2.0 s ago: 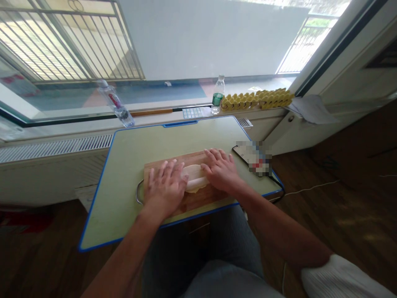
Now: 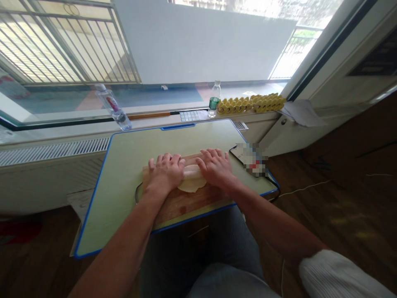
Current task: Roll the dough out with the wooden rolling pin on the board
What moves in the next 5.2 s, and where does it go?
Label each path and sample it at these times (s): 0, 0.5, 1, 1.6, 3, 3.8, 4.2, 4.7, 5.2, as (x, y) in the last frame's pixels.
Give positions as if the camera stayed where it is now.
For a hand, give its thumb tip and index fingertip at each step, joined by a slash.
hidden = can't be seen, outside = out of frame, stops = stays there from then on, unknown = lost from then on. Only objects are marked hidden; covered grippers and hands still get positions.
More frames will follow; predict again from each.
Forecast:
wooden rolling pin: (188, 174) (188, 171) (187, 165) (188, 166) (192, 171) (186, 165) (192, 174) (186, 186) (175, 184)
left hand: (182, 160)/(179, 159) (183, 158)/(179, 159) (182, 150)/(178, 156) (183, 152)/(179, 157) (185, 165)/(182, 158) (179, 153)/(178, 149) (188, 169)/(184, 161) (180, 194)/(178, 184) (171, 186)/(166, 173)
right hand: (197, 159)/(201, 151) (198, 156)/(199, 149) (193, 148)/(200, 147) (195, 150)/(199, 145) (197, 158)/(199, 148) (185, 144)/(192, 140) (198, 161)/(199, 154) (196, 169)/(196, 162) (180, 161)/(182, 151)

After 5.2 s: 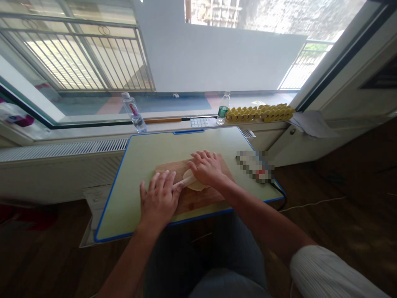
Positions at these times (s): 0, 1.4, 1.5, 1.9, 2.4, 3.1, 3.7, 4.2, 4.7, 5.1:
wooden rolling pin: (184, 183) (182, 180) (181, 178) (183, 181) (178, 175) (177, 175) (182, 180) (177, 174) stops
left hand: (180, 185)/(176, 173) (174, 178)/(172, 168) (171, 172)/(170, 164) (175, 179)/(172, 169) (169, 167)/(168, 161) (168, 167)/(167, 161) (173, 178)/(172, 170) (167, 164)/(166, 159) (169, 172)/(168, 165) (168, 166)/(167, 160)
right hand: (190, 162)/(192, 154) (183, 160)/(188, 152) (181, 155)/(186, 149) (183, 161)/(188, 154) (178, 150)/(184, 149) (176, 150)/(184, 147) (186, 160)/(189, 154) (178, 149)/(186, 146) (185, 156)/(189, 152) (184, 153)/(188, 149)

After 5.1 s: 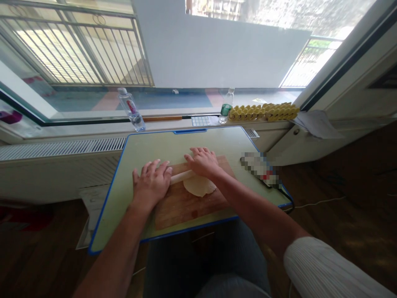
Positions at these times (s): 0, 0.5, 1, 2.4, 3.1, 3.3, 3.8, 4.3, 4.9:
wooden rolling pin: (180, 177) (183, 181) (183, 177) (197, 170) (197, 172) (197, 168) (198, 175) (197, 168) (197, 173)
left hand: (169, 169)/(167, 162) (172, 178)/(170, 169) (174, 172)/(171, 164) (193, 160)/(191, 154) (193, 161)/(191, 155) (193, 157)/(191, 152) (192, 167)/(191, 159) (193, 156)/(191, 151) (192, 168)/(190, 161)
right hand: (186, 154)/(190, 150) (190, 167)/(196, 157) (190, 164)/(196, 153) (208, 154)/(209, 147) (208, 158)/(209, 148) (208, 154)/(209, 145) (207, 163)/(208, 152) (206, 153)/(208, 146) (206, 167)/(209, 157)

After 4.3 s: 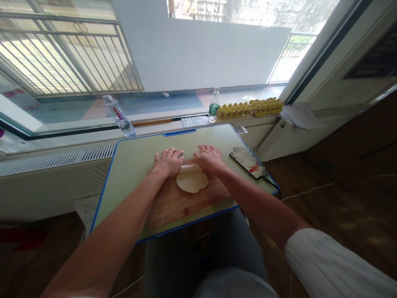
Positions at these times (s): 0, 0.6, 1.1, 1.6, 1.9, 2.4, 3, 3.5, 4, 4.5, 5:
wooden rolling pin: (189, 168) (188, 173) (188, 168) (189, 178) (189, 169) (184, 159) (204, 153) (200, 155) (178, 179) (183, 178) (184, 176)
left hand: (183, 157)/(182, 152) (182, 168)/(180, 161) (183, 155)/(181, 150) (183, 172)/(181, 163) (186, 156)/(185, 153) (179, 174)/(174, 172) (183, 174)/(182, 170) (178, 194)/(179, 183) (163, 174)/(163, 172) (172, 172)/(168, 166) (172, 168)/(173, 160)
right hand: (196, 152)/(198, 145) (196, 166)/(199, 156) (194, 152)/(198, 144) (196, 172)/(200, 160) (194, 159)/(198, 149) (194, 170)/(194, 164) (208, 165)/(206, 167) (205, 168)/(205, 170) (197, 183)/(196, 175) (197, 168)/(195, 162) (198, 166)/(196, 155)

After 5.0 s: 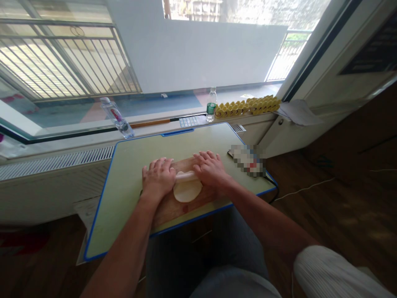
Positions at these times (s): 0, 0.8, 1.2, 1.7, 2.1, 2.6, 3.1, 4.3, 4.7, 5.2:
left hand: (171, 168)/(172, 160) (172, 164)/(172, 157) (173, 171)/(172, 163) (174, 176)/(172, 167) (172, 162)/(171, 155) (174, 176)/(172, 168) (172, 163)/(170, 156) (172, 162)/(170, 155) (173, 164)/(171, 158) (175, 184)/(173, 171)
right hand: (196, 165)/(194, 155) (193, 160)/(193, 150) (194, 164)/(193, 154) (195, 169)/(193, 158) (191, 157)/(192, 148) (192, 167)/(193, 157) (192, 158)/(192, 149) (189, 153)/(191, 148) (192, 156)/(192, 149) (194, 173)/(195, 162)

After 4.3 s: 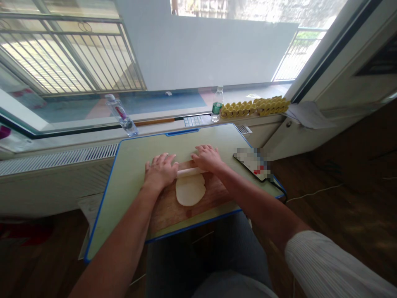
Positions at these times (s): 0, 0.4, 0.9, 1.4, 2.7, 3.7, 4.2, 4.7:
wooden rolling pin: (185, 172) (187, 174) (189, 184) (187, 176) (186, 176) (186, 179) (188, 188) (186, 179)
left hand: (176, 162)/(174, 156) (176, 165)/(175, 158) (178, 186)/(176, 172) (178, 173)/(177, 166) (175, 165)/(174, 158) (177, 167)/(175, 160) (180, 179)/(176, 168) (178, 165)/(172, 153)
right hand: (193, 154)/(195, 149) (196, 158)/(196, 149) (198, 176)/(200, 164) (197, 166)/(199, 155) (197, 160)/(199, 152) (195, 162)/(198, 151) (194, 175)/(198, 160) (191, 163)/(197, 150)

